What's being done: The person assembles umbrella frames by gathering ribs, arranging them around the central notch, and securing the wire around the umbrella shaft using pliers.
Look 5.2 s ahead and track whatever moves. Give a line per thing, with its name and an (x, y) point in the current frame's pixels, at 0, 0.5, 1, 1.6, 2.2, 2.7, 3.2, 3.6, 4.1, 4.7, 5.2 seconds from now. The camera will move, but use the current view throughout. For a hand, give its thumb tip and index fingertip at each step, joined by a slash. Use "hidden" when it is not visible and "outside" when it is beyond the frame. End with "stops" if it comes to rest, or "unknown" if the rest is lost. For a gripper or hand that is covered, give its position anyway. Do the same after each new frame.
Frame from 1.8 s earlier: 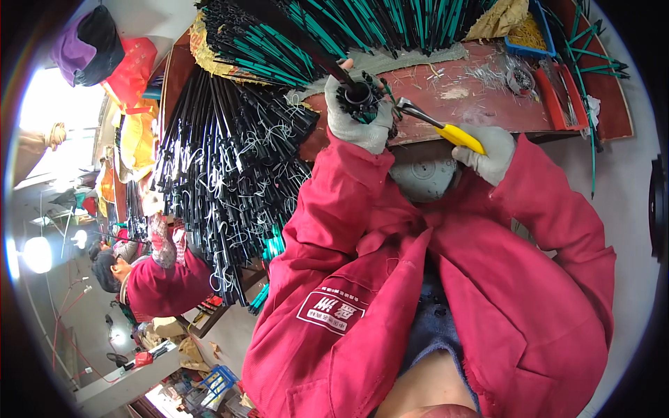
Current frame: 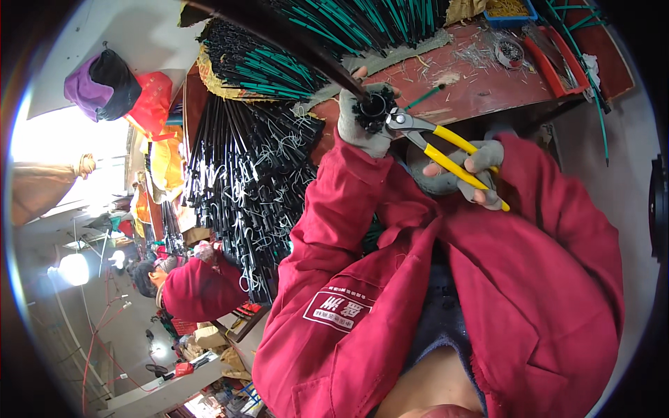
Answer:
umbrella frame with black shaft and green ribs: (373, 108) (368, 106) (364, 105) (373, 101) (366, 83) (375, 80) (379, 84) (381, 83) (367, 98) (380, 98) (316, 98)
yellow-handled pliers: (441, 149) (426, 145) (416, 125) (432, 123) (492, 38) (466, 27) (401, 51) (402, 59) (425, 112) (440, 108) (442, 96)
left hand: (346, 83)/(360, 68) (348, 87)/(357, 74) (388, 107)/(356, 83) (375, 99)/(371, 84) (392, 85)/(367, 60) (400, 83)/(377, 62) (403, 84)/(376, 65) (387, 81)/(367, 66) (392, 100)/(370, 82) (396, 103)/(377, 80) (346, 92)/(316, 77)
right hand: (467, 181)/(438, 170) (463, 190)/(438, 152) (443, 155)/(430, 104) (449, 154)/(452, 166) (513, 55)/(510, 42) (471, 62)/(468, 53) (398, 83)/(399, 73) (396, 85)/(400, 73) (437, 132)/(443, 121) (447, 111)/(446, 119) (457, 110)/(446, 83)

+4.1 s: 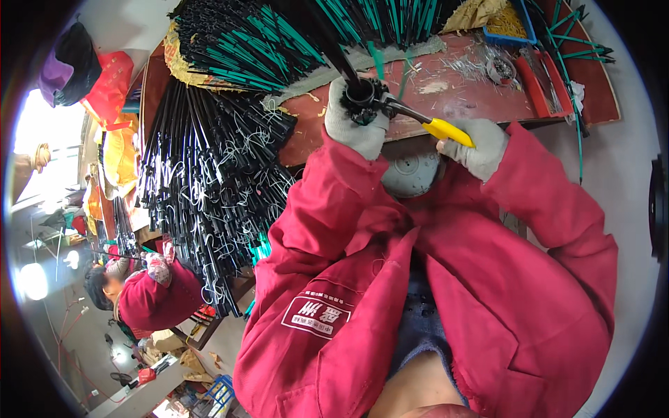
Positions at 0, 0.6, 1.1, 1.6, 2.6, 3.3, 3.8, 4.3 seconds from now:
umbrella frame with black shaft and green ribs: (362, 97) (375, 100) (305, 91) (446, 180) (382, 137) (384, 156) (390, 163) (388, 179)
yellow-handled pliers: (429, 122) (444, 120) (429, 102) (461, 99) stops
left hand: (388, 103)/(369, 81) (392, 107)/(376, 79) (340, 88)/(309, 67) (435, 232)/(444, 199) (377, 128)/(351, 101) (379, 150)/(363, 118) (389, 161)/(364, 126) (380, 171)/(371, 147)
right hand: (434, 143)/(437, 131) (445, 123)/(441, 130) (441, 118)/(433, 89) (590, 114)/(546, 71) (428, 140)/(440, 101) (410, 159)/(392, 123) (414, 164)/(393, 130) (406, 178)/(395, 131)

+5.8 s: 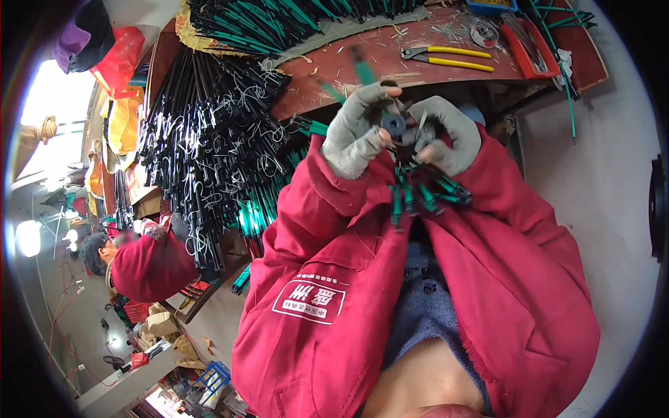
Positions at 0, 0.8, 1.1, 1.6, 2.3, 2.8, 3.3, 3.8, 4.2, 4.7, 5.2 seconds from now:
umbrella frame with black shaft and green ribs: (403, 144) (396, 125) (390, 120) (365, 109) (351, 102) (347, 109) (338, 112) (353, 107) (354, 111) (344, 106) (337, 108)
yellow-handled pliers: (444, 56) (444, 56) (444, 56) (439, 54) (416, 75) (366, 102) (435, 112) (412, 98) (404, 111) (400, 104) (401, 121)
left hand: (390, 140)/(397, 87) (388, 105)/(381, 75) (381, 99)/(378, 65) (370, 91)/(362, 62) (370, 99)/(346, 71) (353, 93)/(343, 74) (355, 102)/(337, 91) (371, 115)/(364, 75) (373, 120)/(372, 87) (358, 116)/(362, 72) (355, 123)/(360, 78)
right hand: (412, 147)/(407, 116) (395, 117)/(391, 122) (391, 109)/(396, 125) (444, 65)/(442, 61) (421, 101)/(411, 90) (372, 112)/(355, 93) (433, 128)/(416, 117) (432, 115)/(411, 91) (417, 130)/(395, 99) (427, 115)/(399, 84) (442, 153)/(423, 140)

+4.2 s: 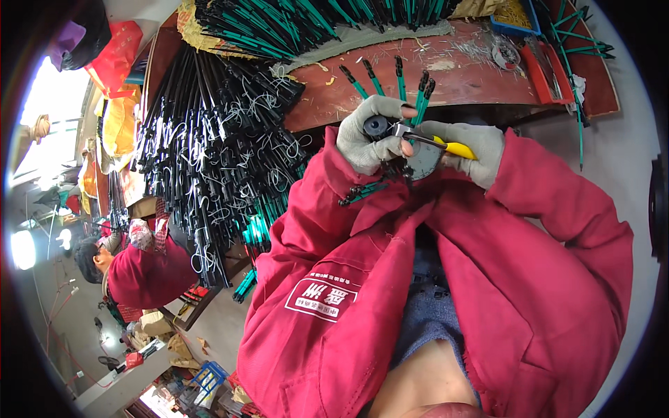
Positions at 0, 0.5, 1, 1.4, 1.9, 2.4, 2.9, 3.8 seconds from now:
umbrella frame with black shaft and green ribs: (388, 141) (378, 135) (368, 135) (367, 136) (370, 130) (388, 126) (381, 122) (380, 104)
yellow-handled pliers: (435, 141) (431, 135) (431, 152) (431, 152) (430, 134) (440, 121) (433, 109) (467, 73)
left hand: (410, 154)/(406, 114) (394, 148)/(396, 98) (387, 153)/(393, 103) (386, 155)/(395, 105) (392, 158)/(406, 105) (418, 127)/(410, 81) (406, 121)/(396, 80) (389, 86)/(389, 75)
right hand: (445, 160)/(425, 127) (455, 146)/(432, 114) (471, 191)/(449, 171) (472, 167)/(446, 121) (478, 157)/(457, 97) (469, 140)/(444, 99) (461, 125)/(449, 96) (452, 108)/(447, 67)

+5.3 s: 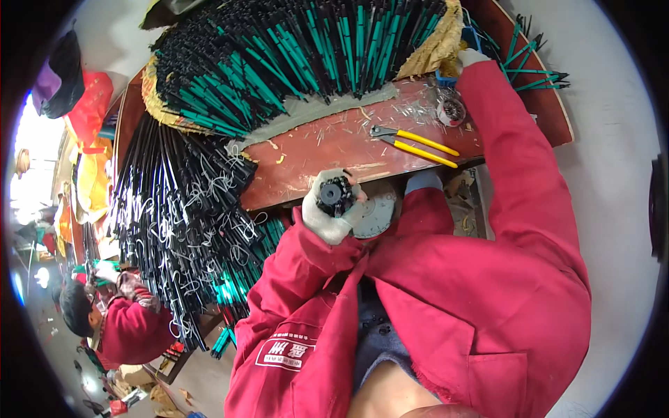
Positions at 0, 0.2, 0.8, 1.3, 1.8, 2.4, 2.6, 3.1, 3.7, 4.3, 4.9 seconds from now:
umbrella frame with black shaft and green ribs: (336, 195) (339, 181) (336, 203) (340, 242) (261, 267) (281, 317) (275, 277) hidden hidden hidden hidden
bunch of green and black ribs: hidden hidden hidden hidden hidden hidden hidden (256, 136) (228, 141) (238, 137) (270, 129)
left hand: (366, 202)/(350, 181) (359, 186)/(342, 163) (346, 221)/(315, 202) (360, 263)/(311, 205) (280, 273)/(270, 266) (294, 343)/(281, 333) (287, 291)/(270, 286) (263, 238)/(278, 224) (233, 148)/(244, 149) (244, 135)/(250, 133) (278, 138)/(277, 131)
right hand: (459, 63)/(459, 60) (384, 144)/(381, 143) (355, 190)/(351, 184) (327, 220)/(337, 222) (325, 248)/(300, 249) (276, 95)/(287, 83) (287, 92)/(296, 83) (282, 192)/(282, 185) (281, 105)/(288, 98) (277, 122)/(279, 113) (270, 95)/(264, 91)

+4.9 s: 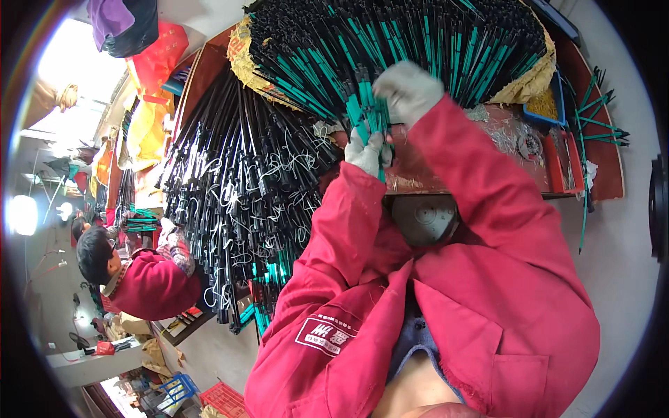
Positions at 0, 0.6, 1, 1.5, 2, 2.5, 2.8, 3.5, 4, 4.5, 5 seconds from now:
bunch of green and black ribs: (368, 120) (400, 140) (401, 116) (380, 119) (379, 122) (441, 183) (452, 190) (441, 227) (442, 240) (438, 202) (445, 202)
single green and black rib: hidden hidden hidden hidden hidden hidden (405, 131) (381, 123) stops
left hand: (375, 131)/(375, 124) (398, 160)/(403, 159) (414, 132)/(411, 121) (397, 139)/(394, 129) (400, 128)/(396, 121) (445, 214)/(454, 202) (414, 178)/(416, 159) (453, 174)/(454, 168) (448, 193)/(450, 181) (451, 183)/(454, 164) (451, 180)/(453, 165)
right hand: (384, 88)/(380, 82) outside (417, 71)/(422, 62) (421, 110)/(428, 107) (430, 139)/(434, 146) (434, 142)/(421, 158) (429, 229)/(429, 218) (434, 276)/(428, 268) (430, 279)/(425, 272) (455, 193)/(451, 180) (548, 157)/(549, 150)

